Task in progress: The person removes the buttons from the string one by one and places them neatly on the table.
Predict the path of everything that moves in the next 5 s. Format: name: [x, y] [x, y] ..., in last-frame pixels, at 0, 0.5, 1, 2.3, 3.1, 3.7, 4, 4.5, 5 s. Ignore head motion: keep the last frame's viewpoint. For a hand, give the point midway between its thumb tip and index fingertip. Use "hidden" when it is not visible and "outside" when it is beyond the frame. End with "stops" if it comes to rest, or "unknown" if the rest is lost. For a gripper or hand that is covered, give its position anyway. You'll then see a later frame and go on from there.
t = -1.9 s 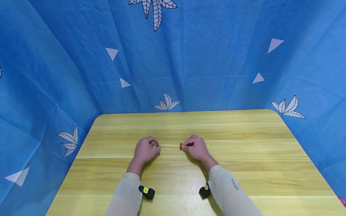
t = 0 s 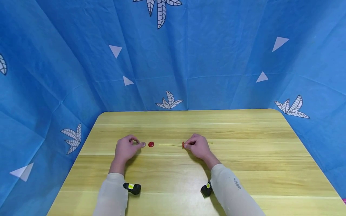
left hand: [143, 143] [138, 144] [138, 143] [137, 142] [138, 139] [150, 136] [154, 135] [162, 135] [171, 137]

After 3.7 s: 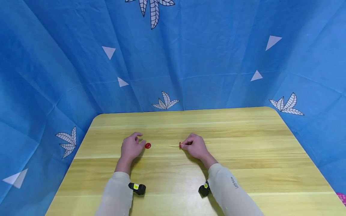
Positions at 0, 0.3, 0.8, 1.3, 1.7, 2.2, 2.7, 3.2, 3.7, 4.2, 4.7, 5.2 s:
bright red button: [180, 145] [180, 145] [180, 145] [180, 145] [180, 145] [180, 146] [180, 145] [180, 145] [180, 145] [179, 145] [176, 144] [171, 142]
left hand: [146, 137] [151, 136] [159, 136] [167, 138] [173, 140] [177, 145] [178, 145] [177, 144] [181, 144] [181, 144] [177, 145] [173, 143]

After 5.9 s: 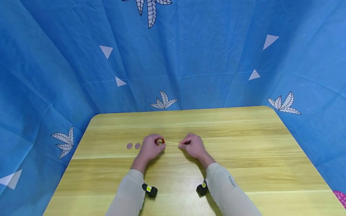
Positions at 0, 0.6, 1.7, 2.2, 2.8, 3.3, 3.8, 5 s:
bright red button: [163, 141] [159, 141] [153, 141] [149, 141] [142, 142] [140, 149] [143, 151] [145, 152]
left hand: [165, 141] [162, 141] [156, 142] [151, 141] [145, 143] [144, 149] [145, 151] [148, 152]

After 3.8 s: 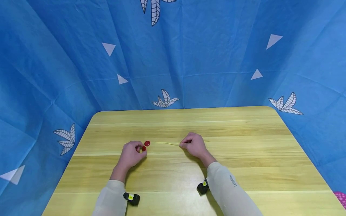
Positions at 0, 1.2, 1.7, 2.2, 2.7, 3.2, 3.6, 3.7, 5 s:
left hand: [147, 150] [150, 150] [161, 141] [170, 139] [178, 143] stops
right hand: [181, 144] [181, 144] [181, 144] [181, 144] [181, 143] [181, 143] [182, 141] [183, 141] [193, 147]

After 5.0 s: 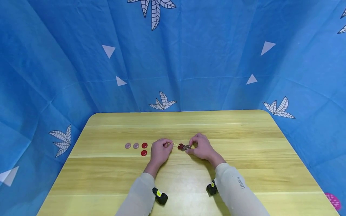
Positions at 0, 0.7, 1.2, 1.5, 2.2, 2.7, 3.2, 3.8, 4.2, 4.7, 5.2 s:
dark maroon button: [180, 146] [180, 146] [180, 146] [180, 146] [180, 146] [180, 147] [180, 148] [175, 147] [172, 146] [168, 146] [163, 144]
left hand: [175, 143] [173, 144] [174, 144] [177, 146] [177, 146] [179, 145] [182, 149] [178, 148] [175, 148] [170, 147] [166, 145]

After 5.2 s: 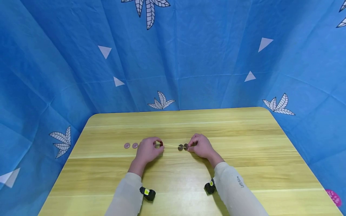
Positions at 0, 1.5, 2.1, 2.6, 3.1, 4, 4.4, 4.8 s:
dark maroon button: [161, 143] [150, 142] [144, 144] [137, 144] [134, 149] [134, 152] [134, 152] hidden
left hand: [164, 145] [153, 143] [147, 143] [141, 146] [138, 150] [138, 152] [138, 151] [142, 146]

